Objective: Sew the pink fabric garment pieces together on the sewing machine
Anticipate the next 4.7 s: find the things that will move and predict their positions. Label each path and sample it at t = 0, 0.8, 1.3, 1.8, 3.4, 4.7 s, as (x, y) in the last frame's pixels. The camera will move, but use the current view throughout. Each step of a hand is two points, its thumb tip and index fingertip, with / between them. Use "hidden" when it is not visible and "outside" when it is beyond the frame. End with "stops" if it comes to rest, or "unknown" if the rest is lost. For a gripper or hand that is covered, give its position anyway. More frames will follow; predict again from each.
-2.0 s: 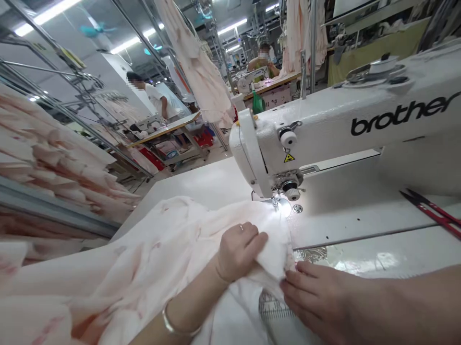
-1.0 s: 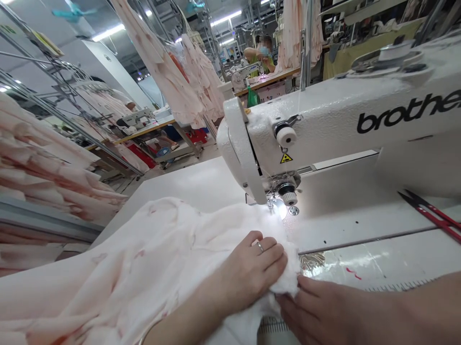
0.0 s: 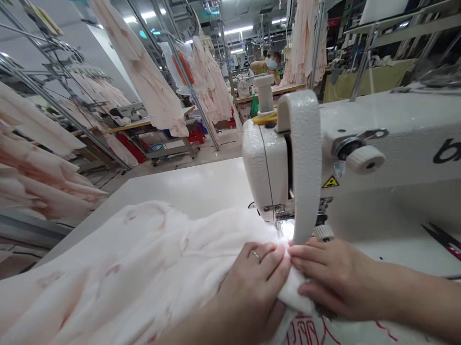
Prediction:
pink printed fabric garment: (155, 273) (158, 273) (163, 265) (170, 258) (152, 284) (139, 303)
left hand: (285, 292)/(295, 264) (273, 252)/(280, 250) (281, 272)/(287, 266) (283, 281)/(286, 278) (280, 291)/(290, 295) (280, 291)/(295, 283)
right hand: (305, 285)/(293, 273) (315, 275)/(307, 278) (316, 319)/(311, 301) (325, 303)/(317, 303) (317, 285)/(314, 296) (313, 285)/(302, 286)

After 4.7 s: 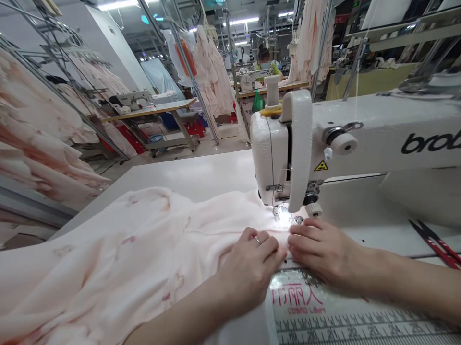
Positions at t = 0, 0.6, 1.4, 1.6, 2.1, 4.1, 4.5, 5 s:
pink printed fabric garment: (155, 264) (170, 240) (163, 243) (163, 243) (164, 241) (134, 279) (131, 327) outside
left hand: (273, 261)/(286, 256) (270, 241)/(281, 239) (266, 224)/(276, 223) (265, 224)/(275, 223) (264, 224)/(273, 221) (263, 231)/(273, 225) (239, 218)/(237, 203) outside
right hand: (302, 257)/(292, 259) (292, 238)/(285, 242) (284, 218)/(283, 221) (283, 218)/(284, 222) (279, 215)/(283, 214) (299, 247)/(304, 253) (282, 300)/(288, 301) (287, 252)/(289, 250)

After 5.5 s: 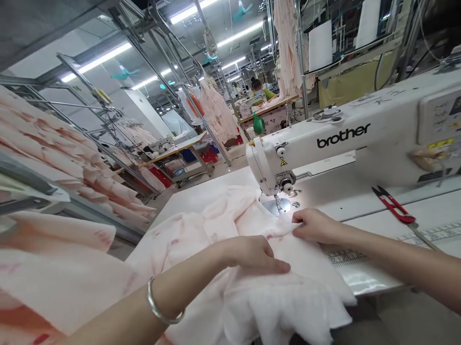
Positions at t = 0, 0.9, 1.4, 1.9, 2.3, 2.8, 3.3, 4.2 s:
pink printed fabric garment: (230, 268) (226, 251) (224, 244) (222, 242) (222, 242) (222, 244) (217, 243) (219, 223)
left hand: (282, 277)/(270, 277) (286, 237)/(282, 238) (288, 232)/(280, 237) (293, 232)/(294, 232) (290, 233)/(288, 238) (286, 228)/(288, 236) (280, 221)/(283, 222) (273, 208)/(276, 214)
right hand: (292, 230)/(297, 231) (305, 232)/(300, 227) (299, 225)/(301, 233) (303, 232)/(308, 238) (298, 236)/(294, 226) (293, 227)/(295, 232) (290, 217)/(289, 219) (288, 208)/(282, 211)

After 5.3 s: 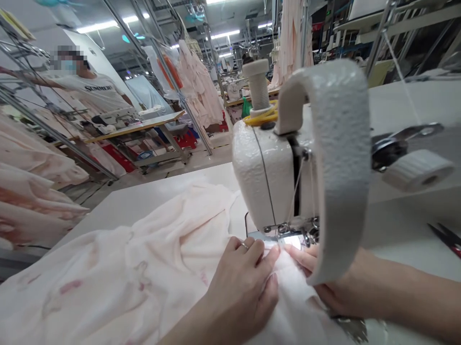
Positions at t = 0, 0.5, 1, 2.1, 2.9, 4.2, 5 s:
pink printed fabric garment: (162, 273) (168, 276) (157, 298) (157, 285) (141, 295) (142, 318) (140, 308)
left hand: (272, 274)/(281, 253) (275, 277)/(280, 249) (278, 283)/(277, 253) (280, 300)/(295, 285) (281, 326)/(292, 280) (273, 304)/(287, 290) (301, 322)/(285, 319)
right hand: (306, 290)/(300, 271) (311, 275)/(292, 251) (306, 276)/(309, 270) outside (310, 292)/(298, 287) (304, 293)/(292, 274) (310, 285)/(294, 284)

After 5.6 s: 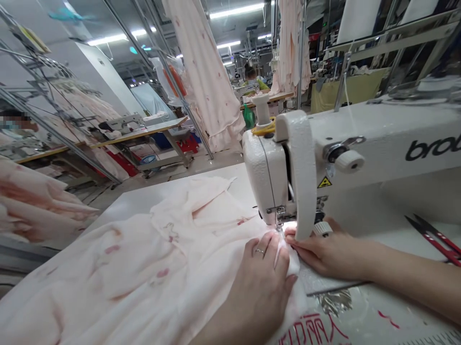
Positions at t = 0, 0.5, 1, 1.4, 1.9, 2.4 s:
pink printed fabric garment: (169, 264) (165, 264) (161, 268) (171, 270) (166, 276) (169, 264)
left hand: (293, 273)/(291, 250) (294, 276)/(294, 256) (256, 283)/(282, 262) (297, 295)/(301, 290) (294, 305)/(305, 295) (282, 295)/(292, 285)

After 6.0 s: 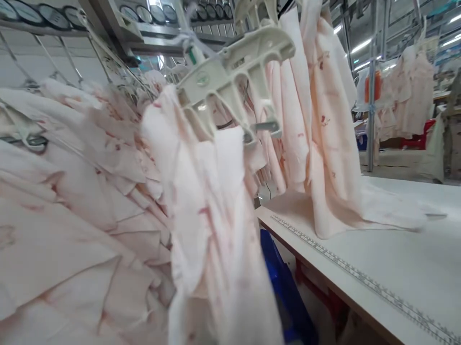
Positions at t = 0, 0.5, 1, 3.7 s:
pink garment pieces on a clip hanger: hidden (247, 195) (253, 194) (296, 211)

